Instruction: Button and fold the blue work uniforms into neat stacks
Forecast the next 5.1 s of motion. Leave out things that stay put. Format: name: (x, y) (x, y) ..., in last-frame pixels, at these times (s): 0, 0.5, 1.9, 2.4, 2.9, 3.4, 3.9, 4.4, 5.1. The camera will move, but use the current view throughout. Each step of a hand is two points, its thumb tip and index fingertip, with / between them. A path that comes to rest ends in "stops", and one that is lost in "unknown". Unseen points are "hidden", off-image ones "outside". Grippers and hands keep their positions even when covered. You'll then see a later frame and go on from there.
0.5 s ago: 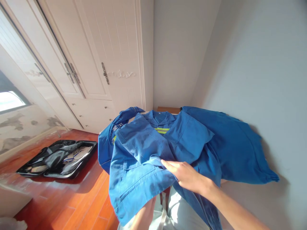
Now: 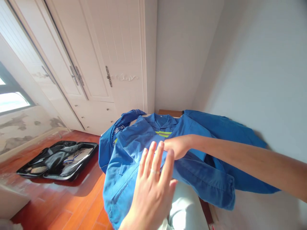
blue work jacket with yellow stripes: (164, 159) (164, 155) (152, 148) (152, 120) (158, 132) (159, 136) (160, 131) (159, 137) (163, 129)
left hand: (169, 180)/(170, 155) (158, 164)/(160, 147) unknown

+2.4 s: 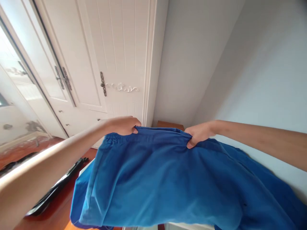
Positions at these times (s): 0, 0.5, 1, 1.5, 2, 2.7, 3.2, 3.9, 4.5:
blue work jacket with yellow stripes: (161, 176) (161, 169) (163, 172) (165, 171) (162, 173) (170, 170) (173, 170) (172, 172) (171, 176)
left hand: (135, 129)/(136, 132) (146, 137)/(145, 136) (119, 173)/(106, 166) (109, 182)/(102, 180) unknown
right hand: (190, 152)/(184, 150) (176, 150)/(173, 150) (176, 149)/(173, 148) (176, 149)/(174, 149) (175, 149)/(174, 148) (221, 171)/(222, 158) (232, 172)/(228, 168) (246, 205)/(239, 185) (246, 183)/(240, 179)

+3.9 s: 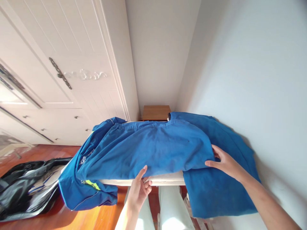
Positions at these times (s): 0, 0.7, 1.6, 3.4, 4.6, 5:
blue work jacket with yellow stripes: (150, 150) (149, 154) (147, 157) (145, 159) (149, 159) (145, 157)
left hand: (147, 169)/(146, 167) (149, 173)/(143, 185) (139, 178)/(145, 185) unknown
right hand: (206, 160)/(205, 147) (207, 144)/(205, 142) (177, 120)/(179, 116) (127, 131)/(126, 126) (138, 129)/(139, 126) (137, 135)/(139, 128)

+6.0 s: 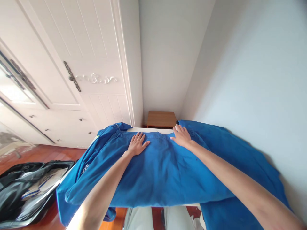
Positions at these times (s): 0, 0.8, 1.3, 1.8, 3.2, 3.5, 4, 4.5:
left hand: (149, 142)/(145, 135) (146, 139)/(144, 135) (147, 140)/(144, 135) (147, 140)/(144, 135) (148, 142)/(148, 137) (147, 157)/(148, 146) (149, 158)/(150, 149) (149, 163)/(148, 155)
right hand: (170, 137)/(173, 128) (188, 131)/(190, 130) (160, 141)/(160, 134) (152, 141)/(155, 134) (150, 146)/(151, 139) (146, 157)/(145, 147) (149, 162)/(148, 151) (150, 161)/(148, 152)

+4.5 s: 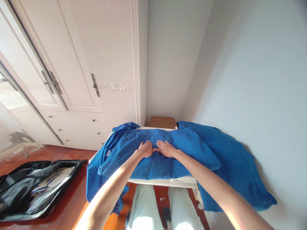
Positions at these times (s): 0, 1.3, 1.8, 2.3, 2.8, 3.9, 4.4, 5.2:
left hand: (157, 149)/(155, 145) (115, 158)/(109, 154) (149, 141)/(149, 135) (141, 142)/(140, 135) (131, 137)/(128, 133) (132, 130)/(127, 131) (130, 130)/(127, 131) (134, 127)/(132, 126)
right hand: (157, 150)/(155, 144) (202, 165)/(201, 152) (155, 140)/(156, 132) (181, 136)/(182, 131) (192, 132)/(195, 130) (188, 129)/(189, 131) stops

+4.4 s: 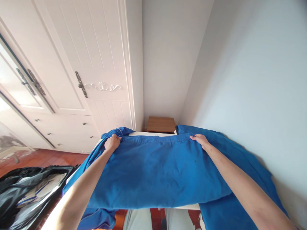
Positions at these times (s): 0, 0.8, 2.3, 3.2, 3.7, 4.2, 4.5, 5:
blue work jacket with yellow stripes: (157, 169) (158, 169) (152, 168) (154, 170) (150, 168) (148, 168) (153, 168) (158, 169)
left hand: (121, 137)/(117, 138) (125, 134)/(123, 132) (137, 203)/(134, 181) (137, 190)/(132, 175) (137, 188)/(132, 174) stops
right hand: (189, 137)/(191, 137) (189, 138)/(191, 138) (150, 137)/(151, 137) (132, 147)/(134, 139) (139, 141)/(141, 135) (160, 142)/(161, 137) (158, 154)/(156, 144) (159, 156)/(157, 145)

